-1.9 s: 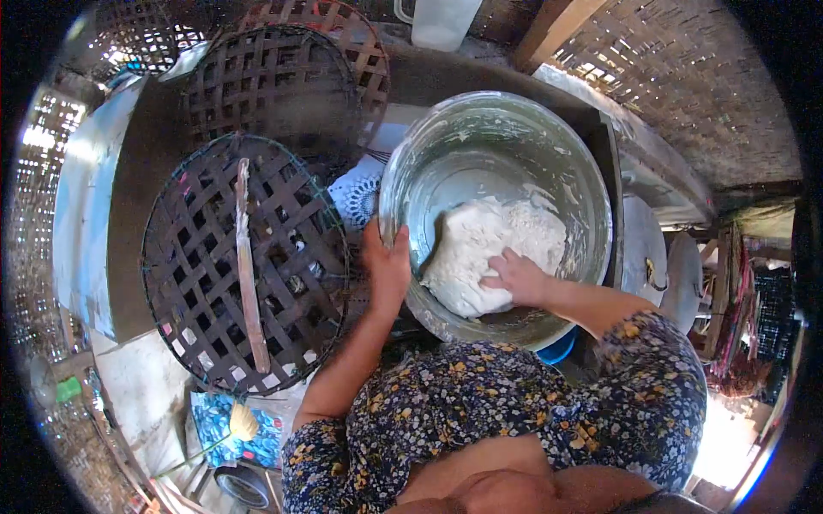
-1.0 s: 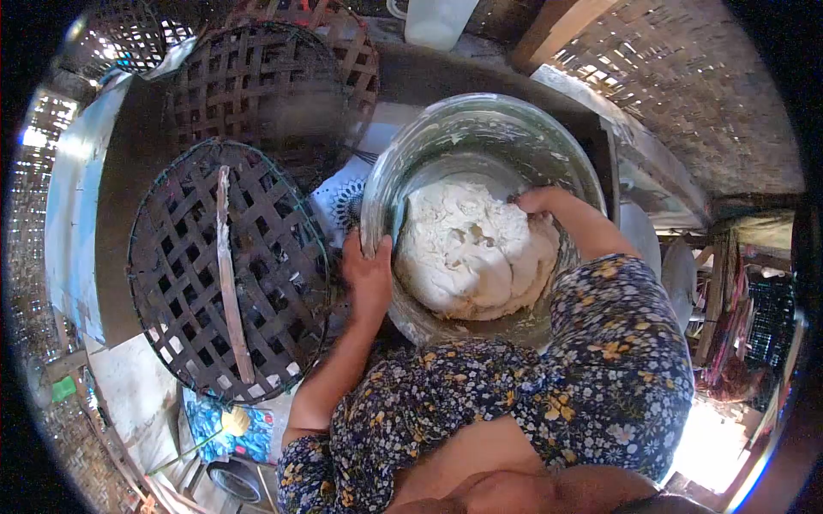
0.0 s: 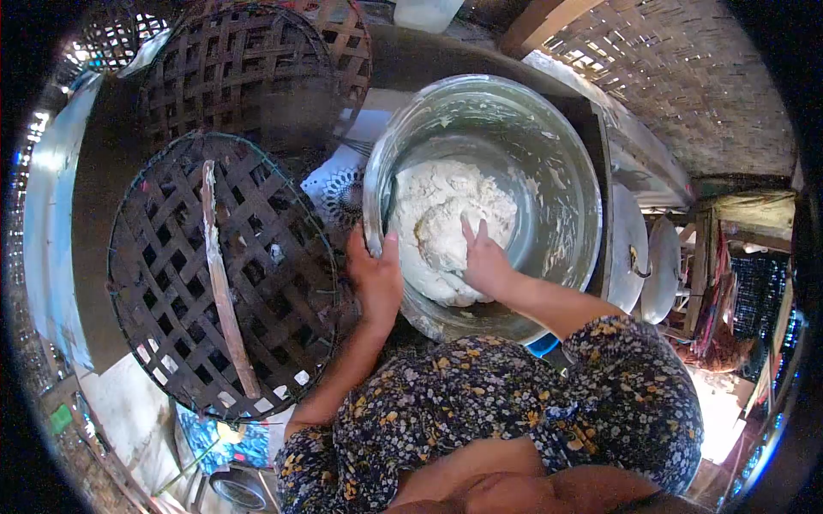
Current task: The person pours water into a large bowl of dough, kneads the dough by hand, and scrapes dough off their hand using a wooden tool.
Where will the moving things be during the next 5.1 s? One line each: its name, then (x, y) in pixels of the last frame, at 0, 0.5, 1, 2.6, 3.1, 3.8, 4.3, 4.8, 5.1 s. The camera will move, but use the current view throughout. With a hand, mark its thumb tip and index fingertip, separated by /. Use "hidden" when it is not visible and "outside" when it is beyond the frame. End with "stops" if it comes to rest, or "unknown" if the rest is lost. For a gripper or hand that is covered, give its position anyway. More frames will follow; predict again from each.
large metal mixing bowl: (482, 209) (491, 215) (492, 199) (494, 209) (490, 190) (486, 205) (488, 211) (482, 195) (483, 199)
right hand: (458, 268)/(466, 218) (484, 230)/(478, 212) (479, 142)/(462, 147) (522, 166)/(518, 166) (396, 152)/(392, 159) (489, 277)/(470, 275) (450, 217)/(441, 210) (394, 159)/(392, 166) (395, 252)/(390, 245)

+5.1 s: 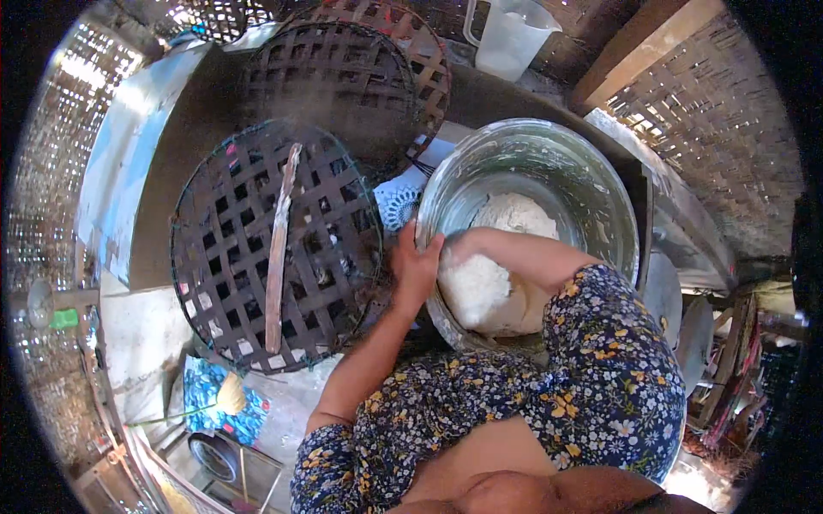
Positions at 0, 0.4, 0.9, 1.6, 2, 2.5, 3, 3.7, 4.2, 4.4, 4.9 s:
lump of white dough: (495, 267) (513, 270) (500, 260) (494, 264) (512, 287) (495, 260) (500, 263) (494, 260) (498, 245) (503, 244) (492, 247)
right hand: (441, 272)/(437, 267) (563, 340)/(546, 325) (494, 261)/(489, 259) (447, 203)/(434, 213) (545, 358)/(515, 340) (504, 270)/(504, 265) (557, 287)/(557, 290) (516, 278)/(499, 266) (471, 287)/(453, 258) (469, 273)/(452, 244) (505, 173)/(500, 174)

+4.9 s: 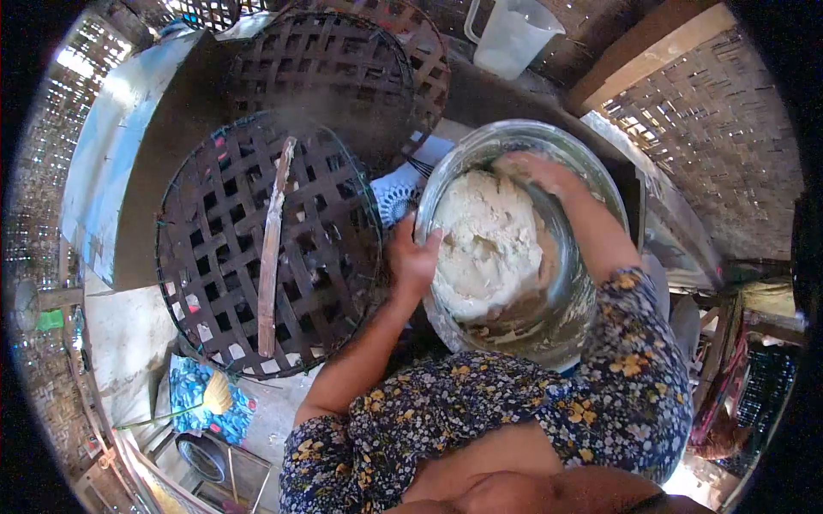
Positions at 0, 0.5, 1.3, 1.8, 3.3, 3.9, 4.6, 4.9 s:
lump of white dough: (486, 245) (496, 269) (491, 254) (491, 253) (484, 256) (485, 260) (496, 284) (488, 269)
right hand: (502, 172)/(495, 173) (467, 312)/(460, 285) (498, 275)/(482, 256) (569, 238)/(556, 232) (482, 275)/(481, 270) (454, 193)/(450, 197) (542, 343)/(512, 326) (508, 300)/(497, 281)

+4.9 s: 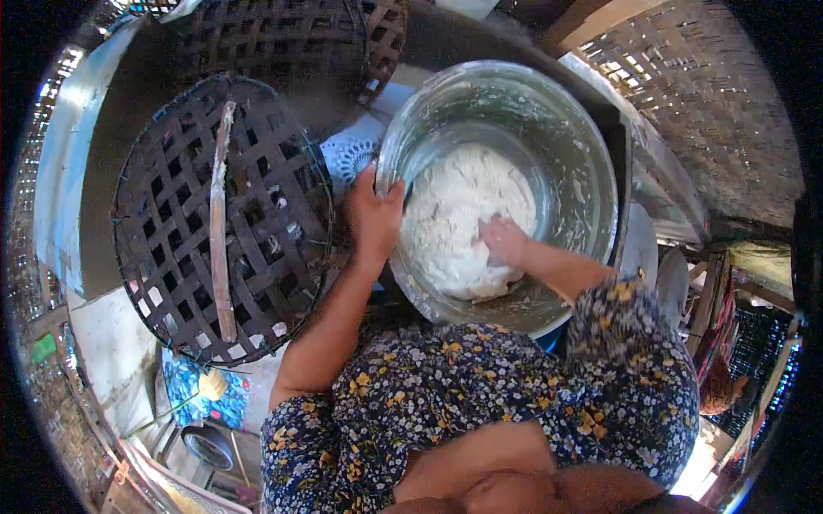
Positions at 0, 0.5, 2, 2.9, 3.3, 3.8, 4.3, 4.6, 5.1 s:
lump of white dough: (465, 222) (468, 216) (458, 200) (458, 210) (472, 196) (470, 201) (470, 199) (465, 197) (454, 205)
right hand: (489, 254)/(475, 235) (535, 220)/(525, 214) (475, 203)/(469, 170) (438, 145)/(439, 136) (411, 243)/(411, 227) (487, 260)/(477, 255) (485, 237)/(472, 221) (528, 136)/(511, 134) (441, 145)/(425, 145)

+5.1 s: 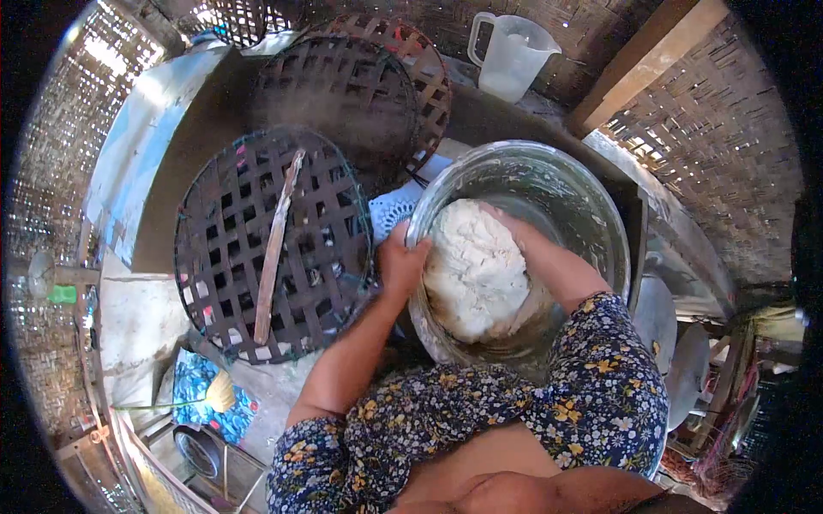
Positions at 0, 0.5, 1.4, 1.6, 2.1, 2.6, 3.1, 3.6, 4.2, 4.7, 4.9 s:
lump of white dough: (477, 270) (485, 292) (494, 281) (492, 284) (485, 273) (484, 290) (478, 279) (481, 276) (481, 309) (487, 294) (489, 290)
right hand: (471, 215)/(458, 214) (513, 353)/(496, 338) (584, 271)/(571, 266) (572, 267)/(557, 259) (535, 218)/(511, 212) (489, 356)/(478, 326) (473, 334)/(466, 318) (487, 197)/(475, 202) (477, 333)/(460, 305) (507, 339)/(506, 332) (500, 318)/(501, 315)

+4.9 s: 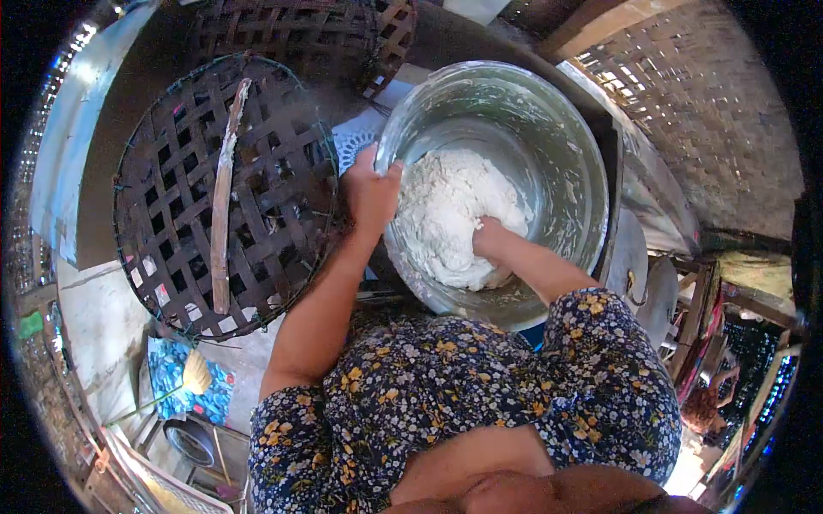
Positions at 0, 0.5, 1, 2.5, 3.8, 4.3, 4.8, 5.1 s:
lump of white dough: (459, 218) (472, 223) (461, 217) (466, 215) (466, 215) (449, 211) (454, 217) (478, 220)
large metal mixing bowl: (491, 195) (491, 197) (490, 195) (502, 197) stops
left hand: (397, 162)/(381, 148) (395, 161)/(378, 148) (395, 162)/(373, 147) (401, 235)/(409, 223) (343, 256)/(342, 249) (353, 248)/(353, 225) (396, 175)/(380, 169) (398, 175)/(380, 172)
right hand: (473, 248)/(473, 244) (479, 313)/(470, 306) (458, 263)/(446, 227) (510, 198)/(508, 193) (505, 206)/(503, 197) (440, 138)/(440, 134) (394, 216)/(396, 202) (482, 287)/(452, 268)

